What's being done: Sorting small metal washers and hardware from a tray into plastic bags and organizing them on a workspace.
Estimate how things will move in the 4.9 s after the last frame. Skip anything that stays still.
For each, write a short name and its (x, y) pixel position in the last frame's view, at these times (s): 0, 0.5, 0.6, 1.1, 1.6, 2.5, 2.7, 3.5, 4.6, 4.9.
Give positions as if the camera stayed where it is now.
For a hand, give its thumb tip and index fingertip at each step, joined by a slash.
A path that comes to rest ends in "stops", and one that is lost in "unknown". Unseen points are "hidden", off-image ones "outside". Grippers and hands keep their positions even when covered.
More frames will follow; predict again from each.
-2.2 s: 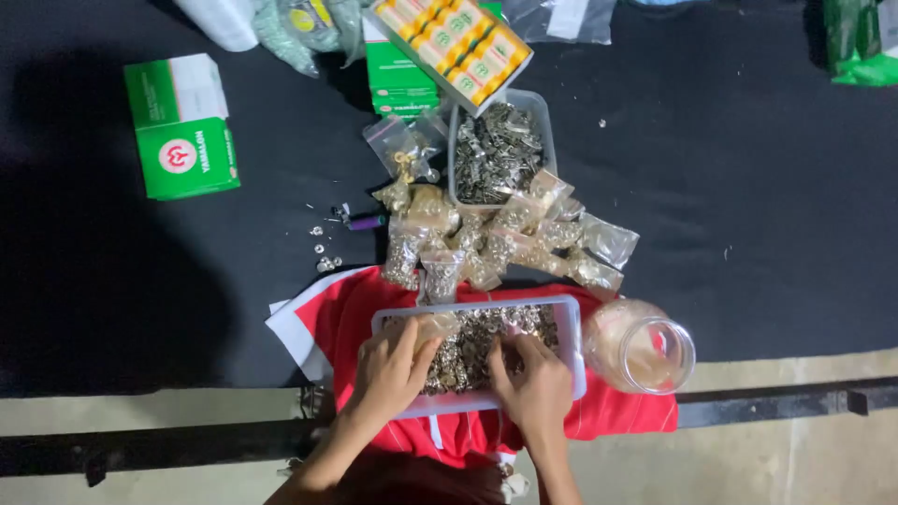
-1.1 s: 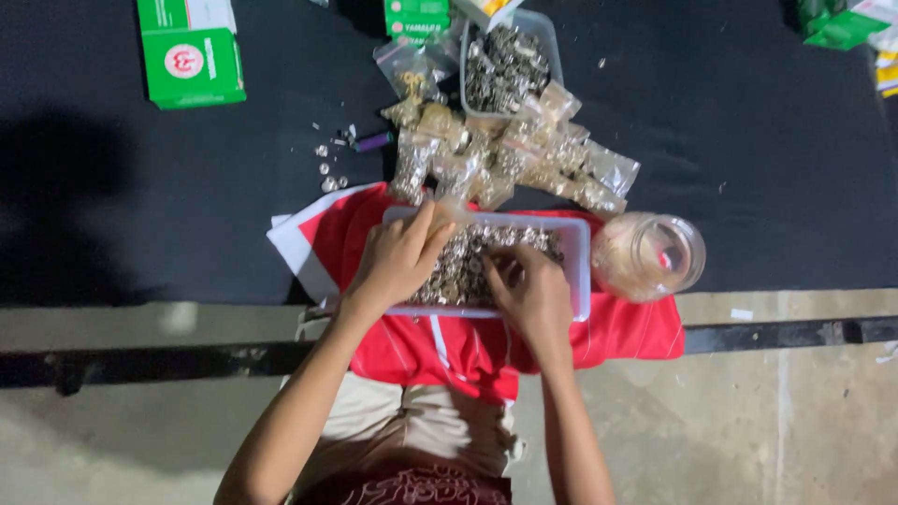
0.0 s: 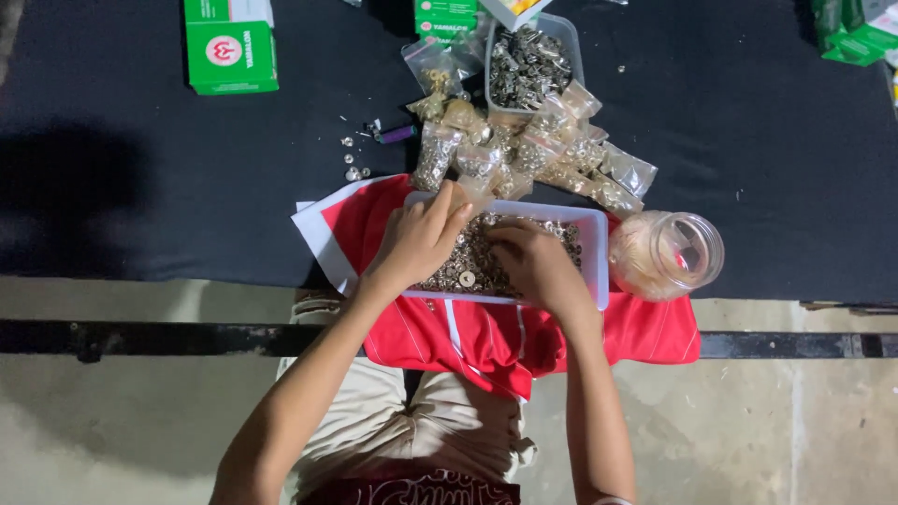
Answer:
small clear zip bag of gold washers: (470, 198) (476, 203) (475, 204) (460, 189) (491, 201) (480, 205) (470, 197) (475, 199) (473, 201) (476, 209)
left hand: (474, 208)/(455, 181) (479, 218)/(464, 193) (478, 221)/(464, 195) (466, 200)/(446, 176) (494, 216)/(484, 206) (502, 221)/(486, 200) (507, 210)/(487, 194) (497, 218)/(481, 212) (496, 221)/(493, 192) (498, 231)/(495, 201)
right hand: (494, 250)/(484, 236) (487, 245)/(487, 232) (469, 256)/(478, 228) (448, 260)/(455, 235) (520, 251)/(502, 232) (521, 250)/(500, 219) (514, 242)/(498, 213) (484, 243)/(495, 243) (479, 257)/(486, 253) (485, 252)/(490, 248)

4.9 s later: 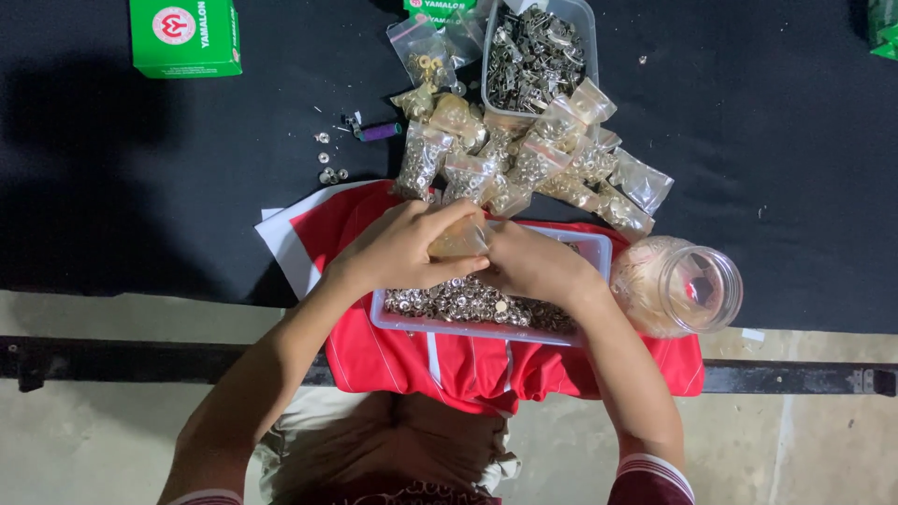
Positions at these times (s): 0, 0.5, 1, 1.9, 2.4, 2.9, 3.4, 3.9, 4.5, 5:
small clear zip bag of gold washers: (460, 236) (455, 222) (455, 230) (446, 213) (444, 217) (446, 223) (467, 236) (459, 249) (450, 217) (454, 216)
left hand: (484, 265)/(483, 225) (475, 242)/(473, 222) (473, 258)/(470, 228) (460, 250)/(464, 206) (471, 243)/(456, 225) (462, 241)/(460, 208) (468, 255)/(487, 230) (480, 271)/(497, 232) (462, 221)/(484, 201) (436, 217)/(469, 202)
right hand: (471, 275)/(478, 269) (462, 265)/(470, 265) (520, 231)/(508, 219) (427, 312)/(431, 275) (440, 283)/(440, 270) (479, 251)/(475, 241) (514, 244)/(517, 233) (500, 254)/(501, 244) (449, 286)/(449, 257) (453, 282)/(447, 262)

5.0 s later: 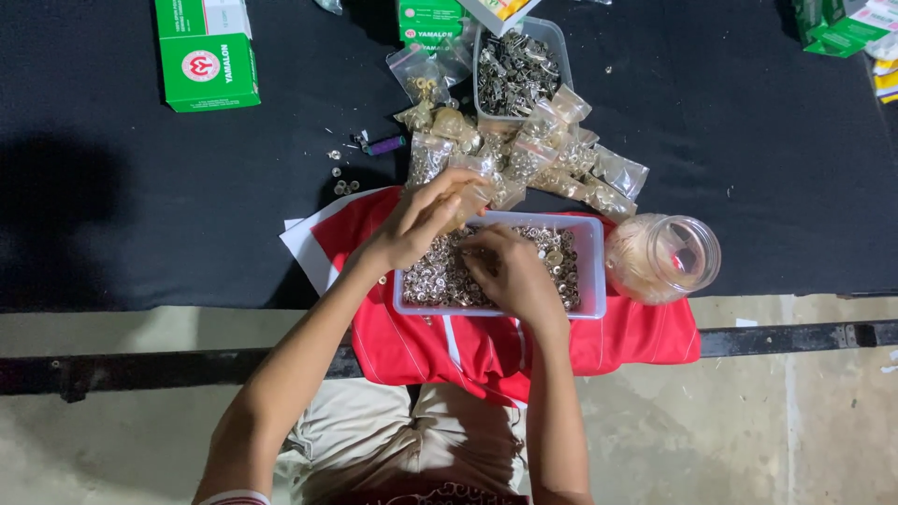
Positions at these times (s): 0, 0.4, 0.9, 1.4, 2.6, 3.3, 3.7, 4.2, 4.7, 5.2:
small clear zip bag of gold washers: (464, 201) (462, 201) (463, 205) (460, 204) (460, 201) (454, 200) (418, 181) (389, 161) (401, 159) (395, 173)
left hand: (450, 201)/(476, 189) (464, 204)/(480, 185) (480, 218)/(482, 183) (474, 208)/(479, 176) (463, 206)/(473, 182) (467, 206)/(477, 184) (403, 161)/(432, 142) (375, 145)/(391, 133) (391, 143)/(396, 141) (399, 151)/(409, 138)
right hand: (465, 265)/(459, 247) (464, 270)/(466, 259) (457, 272)/(454, 242) (467, 260)/(464, 244) (465, 263)/(461, 251) (472, 259)/(467, 243) (456, 268)/(451, 251) (465, 261)/(458, 244) (460, 264)/(455, 248) (467, 239)/(466, 226)

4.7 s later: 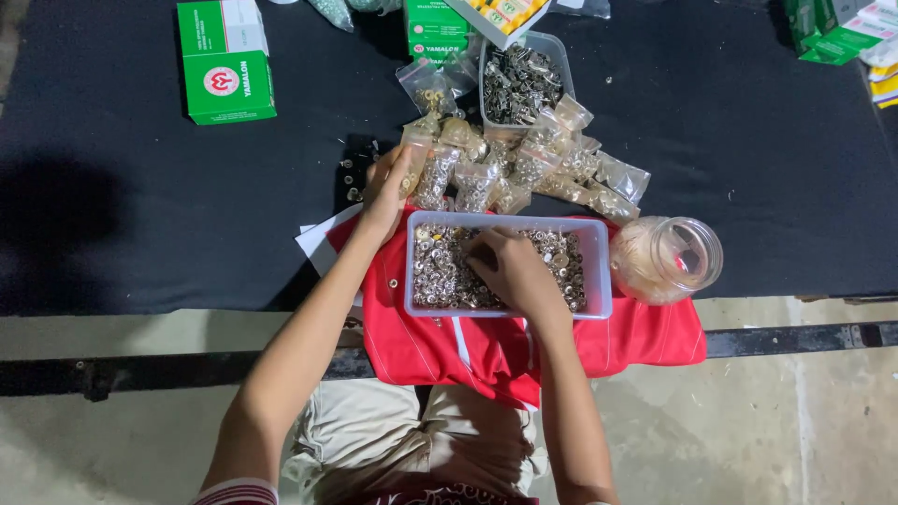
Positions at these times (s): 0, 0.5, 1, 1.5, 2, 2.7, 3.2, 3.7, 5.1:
small clear zip bag of gold washers: (411, 164) (407, 177) (397, 167) (387, 160) (402, 170) (418, 176) (422, 178) (424, 176) (393, 160)
left hand: (402, 149)/(407, 148) (411, 155)/(419, 144) (409, 155)/(388, 145) (369, 139)/(384, 129) (395, 143)/(412, 123) (408, 160)/(419, 144) (410, 165)/(417, 147) (409, 167)/(416, 148) (394, 147)/(403, 133)
right hand: (469, 264)/(464, 248) (476, 238)/(476, 226) (470, 267)/(463, 250) (457, 266)/(454, 243) (462, 253)/(461, 245) (457, 252)/(459, 244) (449, 260)/(455, 252) (477, 241)/(477, 230) (487, 251)/(487, 239)

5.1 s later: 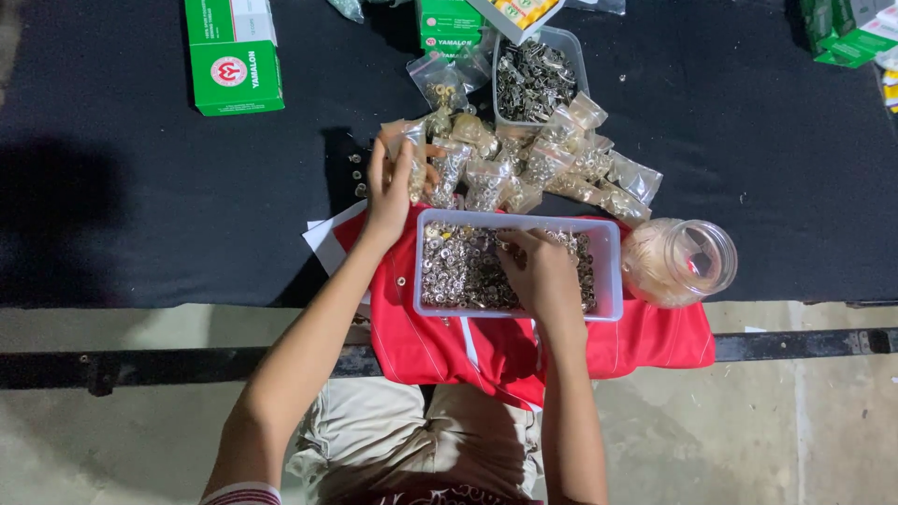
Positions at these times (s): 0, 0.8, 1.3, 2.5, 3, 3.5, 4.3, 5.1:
small clear zip bag of gold washers: (406, 159) (403, 157) (415, 169) (424, 171) (423, 172) (424, 172) (504, 202) (517, 223)
left hand: (407, 146)/(415, 132) (404, 143)/(406, 135) (425, 161)/(411, 142) (421, 170)/(424, 141) (430, 174)/(430, 146) (427, 173)/(428, 146) (518, 210)/(522, 184) (531, 236)/(539, 218)
right hand: (499, 253)/(498, 241) (513, 277)/(518, 260) (423, 304)/(479, 254) (525, 260)/(532, 236) (519, 253)/(526, 245) (598, 394)/(615, 481) (448, 284)/(458, 254) (533, 241)/(530, 233)

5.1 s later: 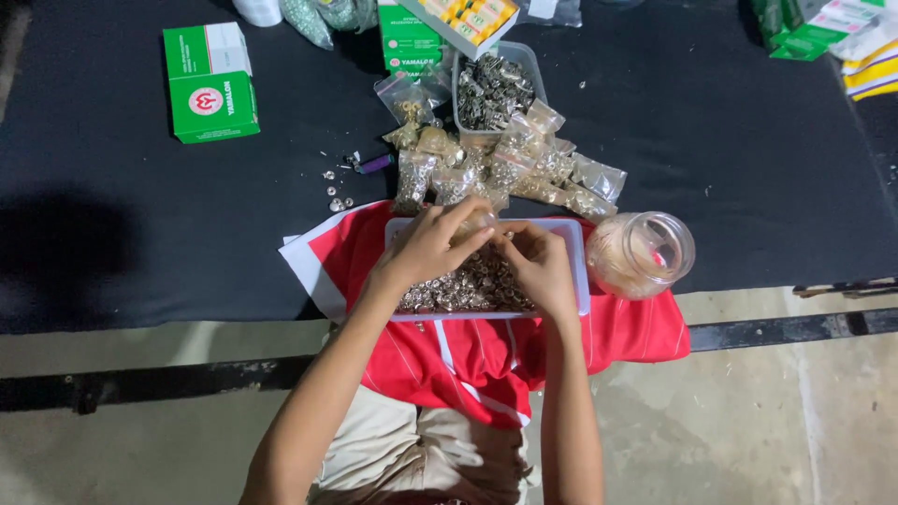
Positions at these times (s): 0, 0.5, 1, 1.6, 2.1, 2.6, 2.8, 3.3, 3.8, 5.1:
small clear zip bag of gold washers: (474, 223) (474, 210) (475, 212) (474, 205) (464, 200) (371, 181) (384, 183) (395, 186) (396, 189) (529, 191)
left hand: (488, 234)/(496, 217) (483, 218)/(487, 205) (483, 219)/(482, 207) (482, 213)/(482, 200) (476, 210)/(479, 197) (358, 170)/(366, 157) (372, 171)/(380, 160) (394, 183)/(394, 169) (402, 189)/(406, 173) (408, 212)/(420, 192)
right hand: (494, 240)/(492, 233) (499, 241)/(497, 223) (511, 230)/(511, 223) (491, 242)/(488, 228) (472, 261)/(463, 248) (469, 270)/(466, 252) (459, 265)/(452, 253) (462, 265)/(458, 256) (452, 255)/(456, 244) (608, 204)/(620, 195)

